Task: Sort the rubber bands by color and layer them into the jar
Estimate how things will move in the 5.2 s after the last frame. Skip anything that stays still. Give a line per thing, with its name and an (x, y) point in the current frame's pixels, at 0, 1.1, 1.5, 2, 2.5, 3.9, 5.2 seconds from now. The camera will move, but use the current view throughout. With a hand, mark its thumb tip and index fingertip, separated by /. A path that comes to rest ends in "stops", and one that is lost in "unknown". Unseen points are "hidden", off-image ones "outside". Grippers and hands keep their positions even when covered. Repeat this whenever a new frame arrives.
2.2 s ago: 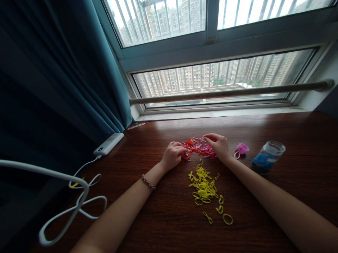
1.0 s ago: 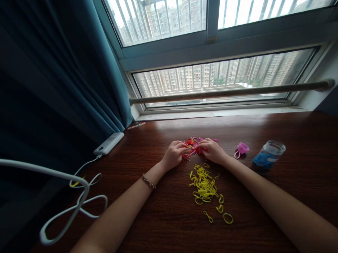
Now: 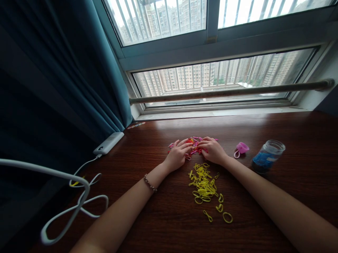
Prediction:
left hand: (186, 153)/(195, 147) (184, 147)/(185, 146) (186, 147)/(188, 145) (204, 173)/(208, 167) (189, 148)/(191, 146) (186, 146)/(186, 145) (185, 144)/(185, 144)
right hand: (202, 149)/(196, 150) (199, 162)/(196, 161) (193, 147)/(189, 141) (202, 139)/(198, 138) (202, 146)/(194, 145) (217, 139)/(212, 137) (203, 163)/(197, 166)

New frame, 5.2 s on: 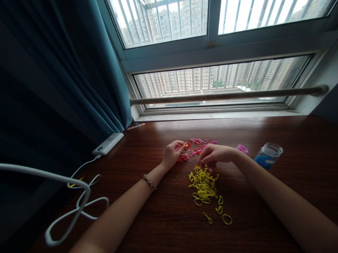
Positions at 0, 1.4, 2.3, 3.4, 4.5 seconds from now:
left hand: (186, 146)/(185, 146) (179, 151)/(171, 141) (175, 137)/(178, 138) (186, 142)/(191, 140) (186, 141)/(190, 137)
right hand: (204, 165)/(198, 167) (206, 155)/(209, 144) (209, 135)/(206, 134) (197, 143)/(192, 143) (206, 138)/(202, 137)

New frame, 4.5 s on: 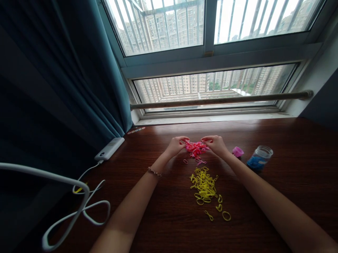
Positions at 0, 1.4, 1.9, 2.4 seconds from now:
pile of yellow rubber bands: (204, 185) (207, 184) (209, 188) (210, 190)
left hand: (187, 144)/(190, 140) (203, 185)/(205, 173) (205, 190)/(211, 179) (207, 184)/(210, 183)

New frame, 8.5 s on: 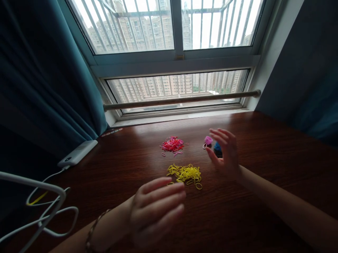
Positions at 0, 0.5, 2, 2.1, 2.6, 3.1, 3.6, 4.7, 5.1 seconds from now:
clear jar with blue bands: (218, 148) (219, 143) (211, 151) stops
small bunch of yellow rubber bands: hidden hidden hidden hidden (188, 161) (188, 160) (186, 159) (202, 145) (217, 137)
right hand: (208, 149)/(211, 137) (213, 151)/(223, 137) (195, 179)/(189, 178) (194, 175)/(190, 177) (188, 162)/(187, 160) (189, 161)/(189, 161) (189, 160)/(188, 162) (207, 144)/(204, 144) (221, 135)/(218, 137)

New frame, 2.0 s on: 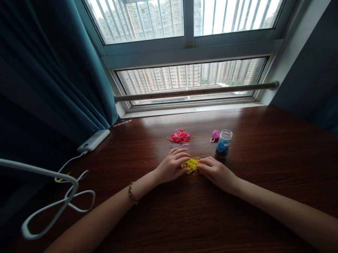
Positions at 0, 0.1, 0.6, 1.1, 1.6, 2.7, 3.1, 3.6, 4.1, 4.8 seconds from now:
small bunch of yellow rubber bands: hidden hidden (195, 152) (195, 152) (193, 150) (211, 137) (228, 130) (224, 132) (223, 141) (223, 141)
left hand: (188, 170)/(192, 161) (192, 173)/(196, 159) (199, 160)/(200, 151) (195, 152)/(197, 151) (196, 151)/(193, 150) (197, 152)/(195, 151) (199, 155)/(197, 154) stops
right hand: (202, 171)/(195, 169) (200, 167)/(196, 168) (195, 153)/(195, 151) (196, 153)/(197, 153) (196, 151)/(195, 153) (216, 136)/(214, 136) (232, 127)/(228, 130) (227, 130)/(223, 131) (226, 129)/(221, 128) (225, 128)/(222, 129)

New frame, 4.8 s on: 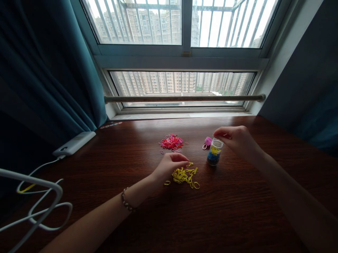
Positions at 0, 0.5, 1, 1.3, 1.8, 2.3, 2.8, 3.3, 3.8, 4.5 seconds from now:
clear jar with blue bands: (214, 152) (214, 152) (214, 152) (214, 152) (214, 153) (207, 162) (208, 164) (203, 168) stops
pile of yellow rubber bands: (184, 176) (184, 176) (184, 176) (184, 176) (184, 176) (189, 174) (191, 180) stops
small bunch of yellow rubber bands: (215, 150) (215, 150) (215, 150) (215, 150) (215, 152) (205, 161) (204, 163) (200, 167) stops
small bunch of yellow rubber bands: hidden hidden hidden hidden hidden (181, 172) (187, 164) (187, 164) (189, 163) (191, 163)
left hand: (190, 164)/(189, 163) (190, 164)/(188, 162) (190, 165)/(189, 162) (190, 167)/(187, 164) (181, 174)/(181, 160) (184, 182)/(187, 169) (185, 165)/(186, 164) (190, 168)/(187, 162) (189, 165)/(187, 160) (188, 164)/(187, 162)
right hand: (217, 136)/(214, 138) (219, 136)/(213, 134) (217, 138)/(213, 134) (218, 132)/(219, 123) (210, 160)/(213, 152) (208, 169)/(206, 157) (210, 169)/(205, 155) (209, 173)/(202, 159) stops

